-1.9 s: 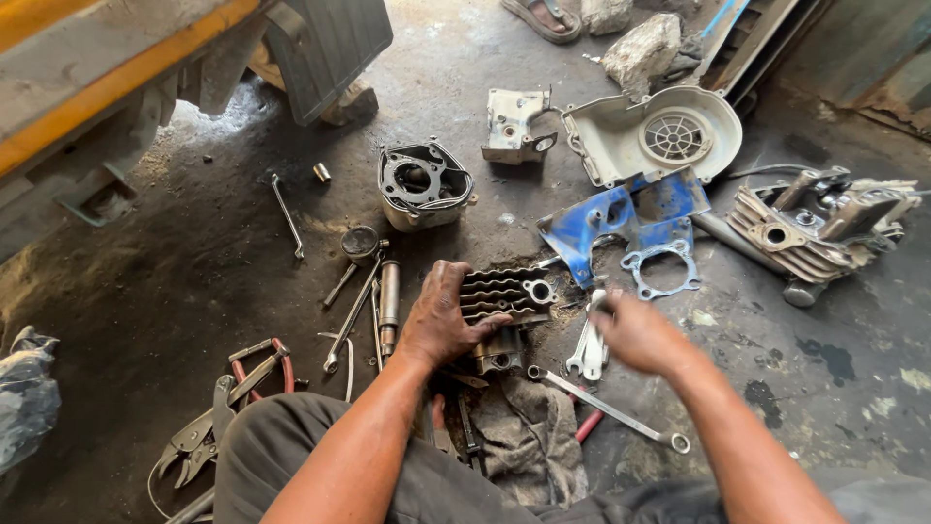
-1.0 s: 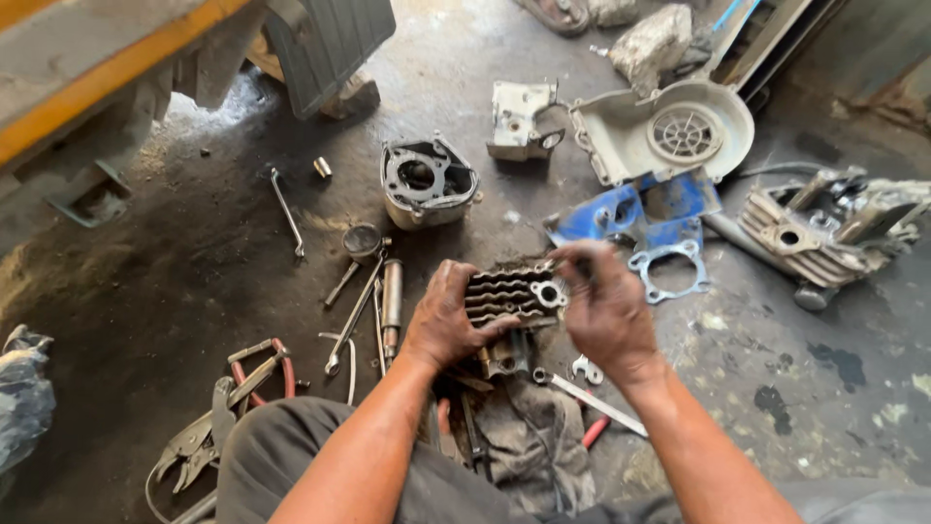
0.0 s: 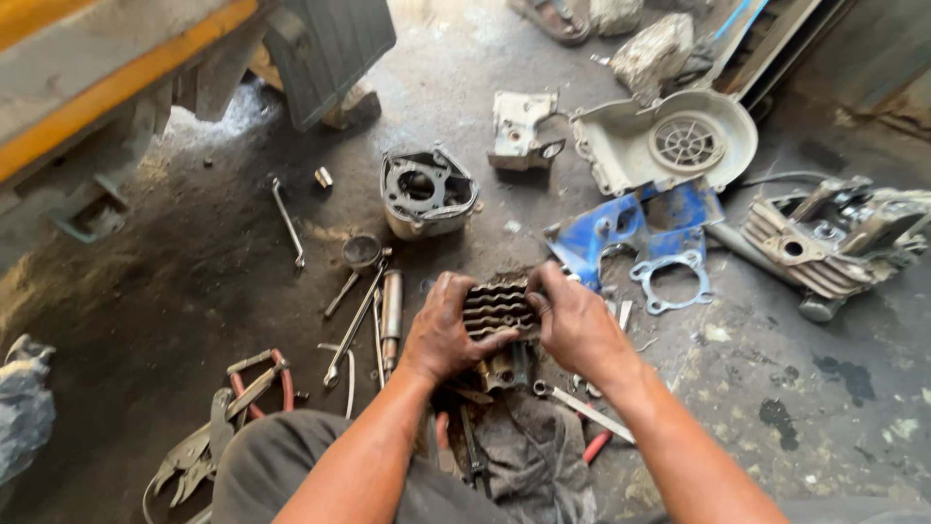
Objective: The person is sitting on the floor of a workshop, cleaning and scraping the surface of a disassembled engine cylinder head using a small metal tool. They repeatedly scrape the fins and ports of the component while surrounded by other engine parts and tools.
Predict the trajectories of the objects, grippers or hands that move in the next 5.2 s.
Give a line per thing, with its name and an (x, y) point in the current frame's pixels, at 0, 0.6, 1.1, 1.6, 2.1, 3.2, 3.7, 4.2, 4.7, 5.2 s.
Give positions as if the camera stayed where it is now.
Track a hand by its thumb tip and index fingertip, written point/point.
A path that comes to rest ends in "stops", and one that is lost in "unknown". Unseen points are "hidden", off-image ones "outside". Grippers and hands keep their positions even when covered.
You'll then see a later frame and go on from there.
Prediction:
right hand: (546, 289)/(539, 275) (522, 303)/(525, 288) (510, 279)/(519, 268) (498, 299)/(502, 293) (506, 304)/(510, 295) (516, 279)/(526, 275) (539, 268)/(547, 268) (529, 259)/(543, 253) (519, 264)/(528, 255) (521, 270)/(531, 263)

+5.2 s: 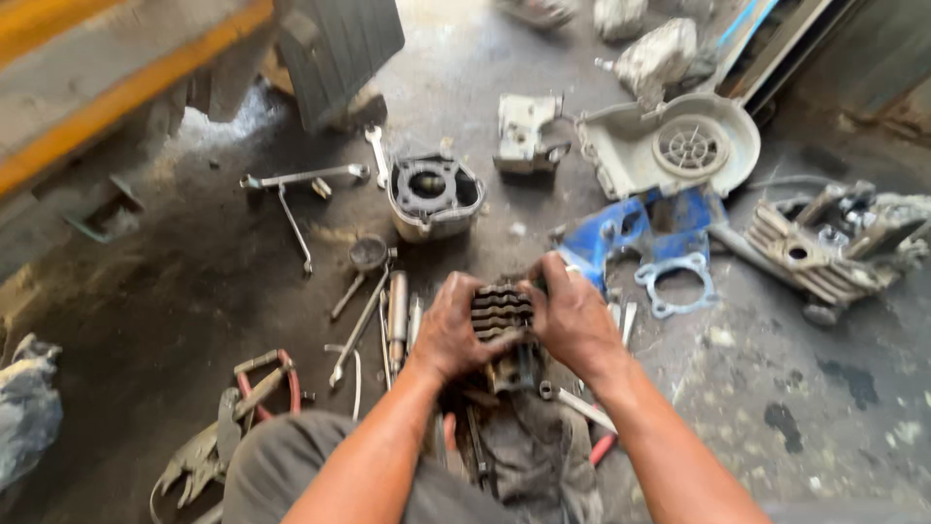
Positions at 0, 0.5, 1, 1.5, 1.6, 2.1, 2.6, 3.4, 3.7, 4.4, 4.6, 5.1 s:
finned engine cylinder head: (502, 309) (499, 316) (509, 315) (508, 306) (504, 303) (524, 290) (518, 287) stops
green-handled screwdriver: hidden hidden (574, 269) (576, 290) (550, 282) (610, 260) (572, 257) (585, 252) (583, 253) (567, 252) (568, 250) (576, 249)
left hand: (521, 335)/(483, 288) (517, 339)/(482, 291) (516, 340)/(479, 292) (518, 331)/(479, 286) (520, 328)/(483, 284) (538, 310)/(478, 251) (541, 306)/(483, 252) (543, 306)/(490, 247) (539, 302)/(492, 249) (542, 298)/(485, 241) (537, 303)/(493, 255) (539, 303)/(493, 255)
right hand: (530, 275)/(541, 267) (545, 282)/(545, 267) (553, 271)/(567, 264) (546, 286)/(560, 277) (535, 284)/(549, 274) (576, 245)/(591, 247) (556, 244)/(575, 241) (559, 236)/(575, 235) (552, 234)/(574, 232) (553, 240)/(574, 240) (561, 242)/(575, 239) (544, 240)/(565, 239)

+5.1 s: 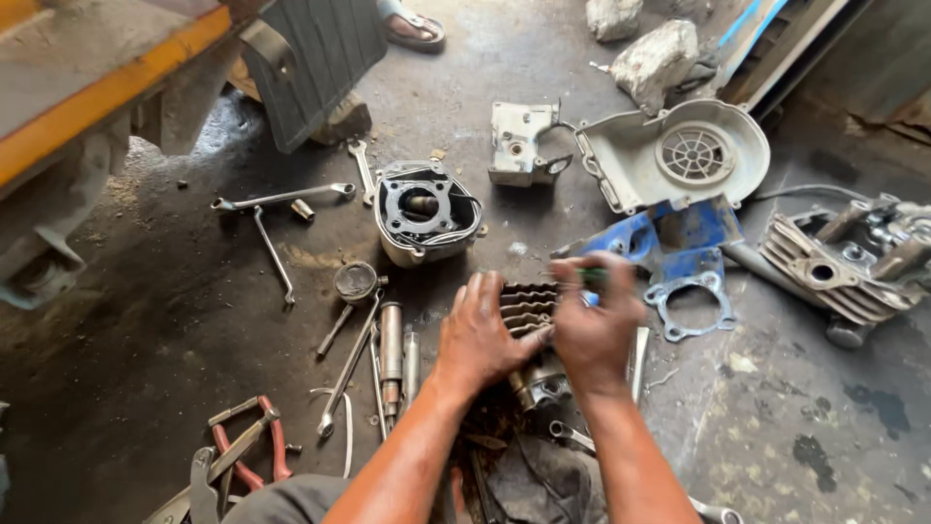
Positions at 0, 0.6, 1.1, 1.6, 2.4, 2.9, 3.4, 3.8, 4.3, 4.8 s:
finned engine cylinder head: (525, 309) (517, 309) (517, 309) (522, 311) (511, 307) (505, 308) (510, 312) (520, 309) (519, 305) (510, 303)
green-handled screwdriver: (592, 277) (567, 271) (560, 272) (565, 271) (551, 274) (538, 279) (543, 280) (572, 260) (573, 247) (554, 253)
left hand: (547, 331)/(495, 278) (542, 330)/(498, 287) (539, 329)/(499, 281) (548, 331)/(499, 283) (536, 322)/(496, 289) (522, 317)/(503, 285) (530, 321)/(499, 279) (543, 327)/(488, 271) stops
right hand: (555, 267)/(579, 266) (543, 263)/(564, 260) (541, 267)/(556, 266) (543, 263)/(558, 263) (531, 271)/(549, 269) (518, 268)/(534, 262) (518, 272)/(534, 271) (526, 254)/(548, 252) (530, 243)/(543, 246) (512, 249)/(533, 245)

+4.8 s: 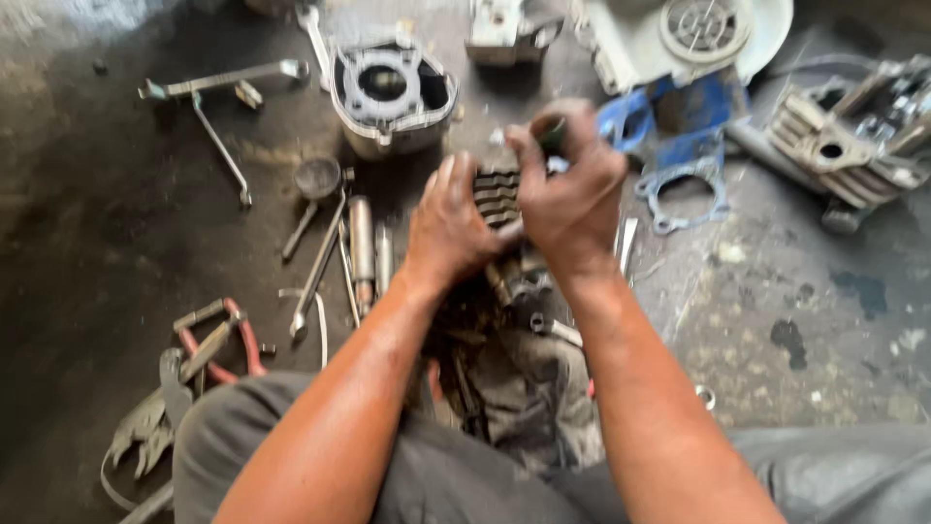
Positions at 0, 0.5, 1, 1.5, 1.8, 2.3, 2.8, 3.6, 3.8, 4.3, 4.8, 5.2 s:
finned engine cylinder head: (498, 198) (495, 202) (519, 205) (516, 204) (517, 205) (508, 211) (512, 208) (510, 206) (507, 205) (520, 207) stops
green-handled screwdriver: (550, 132) (541, 131) (592, 106) (573, 113) (573, 113) (545, 139) (569, 139) (559, 143) (552, 146) (583, 116) (624, 110) (579, 150)
left hand: (531, 223)/(473, 162) (532, 224)/(472, 164) (541, 224)/(481, 170) (538, 232)/(475, 174) (538, 225)/(478, 164) (536, 236)/(476, 186) (533, 224)/(478, 182) (531, 224)/(466, 159) (527, 226)/(477, 177) (533, 230)/(475, 175) (533, 230)/(464, 164) (535, 229)/(479, 182)
right hand: (501, 129)/(526, 123) (503, 135)/(528, 128) (541, 108)/(559, 108) (533, 111)/(545, 121) (537, 117)/(551, 123) (525, 141)/(541, 138) (546, 141)/(567, 135) (537, 147)/(556, 144) (525, 148)/(549, 147) (545, 141)/(569, 137) (576, 110)/(589, 124) (552, 145)/(566, 150)

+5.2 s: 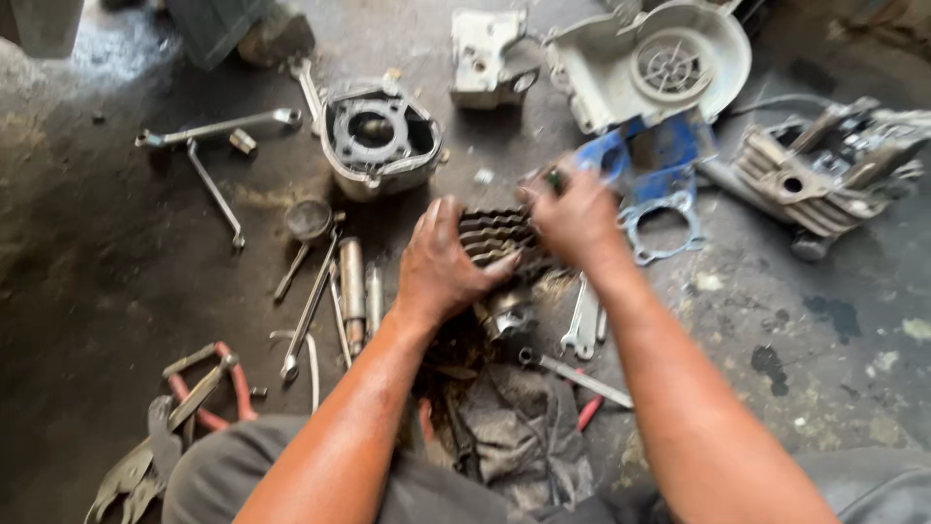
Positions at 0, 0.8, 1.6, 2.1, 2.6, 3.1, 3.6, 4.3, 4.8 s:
finned engine cylinder head: (496, 237) (489, 232) (485, 242) (482, 268) (486, 255) (494, 251) (504, 260) stops
green-handled screwdriver: (554, 180) (545, 214) (541, 220) (525, 250) (545, 234) (565, 219) (573, 200) hidden hidden
left hand: (516, 257)/(460, 212) (515, 252)/(456, 197) (506, 269)/(446, 200) (501, 298)/(428, 230) (490, 298)/(419, 218) (492, 285)/(421, 205) (501, 302)/(466, 249) (509, 295)/(472, 231) (509, 291)/(475, 235)
right hand: (529, 177)/(543, 181) (521, 202)/(536, 206) (506, 224)/(524, 219) (498, 265)/(519, 246) (528, 237)/(523, 223) (556, 200)/(554, 208) (544, 219)/(558, 214) (549, 201)/(567, 196) (539, 207)/(555, 209)

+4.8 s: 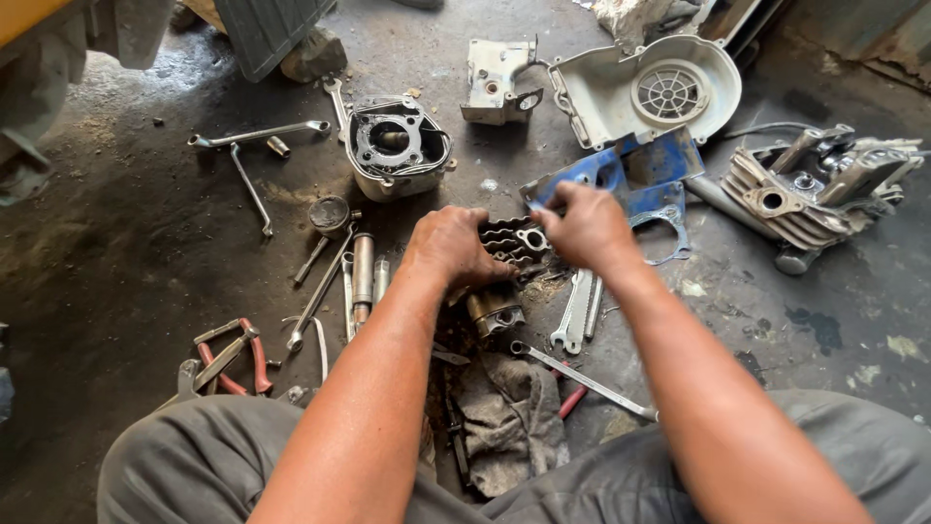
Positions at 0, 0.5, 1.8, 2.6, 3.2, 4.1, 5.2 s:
right hand: (540, 203)/(556, 206) (538, 204)/(551, 209) (519, 210)/(539, 214) (526, 194)/(544, 201) (550, 181)/(564, 181) (550, 202)/(568, 209) (556, 182)/(571, 188)

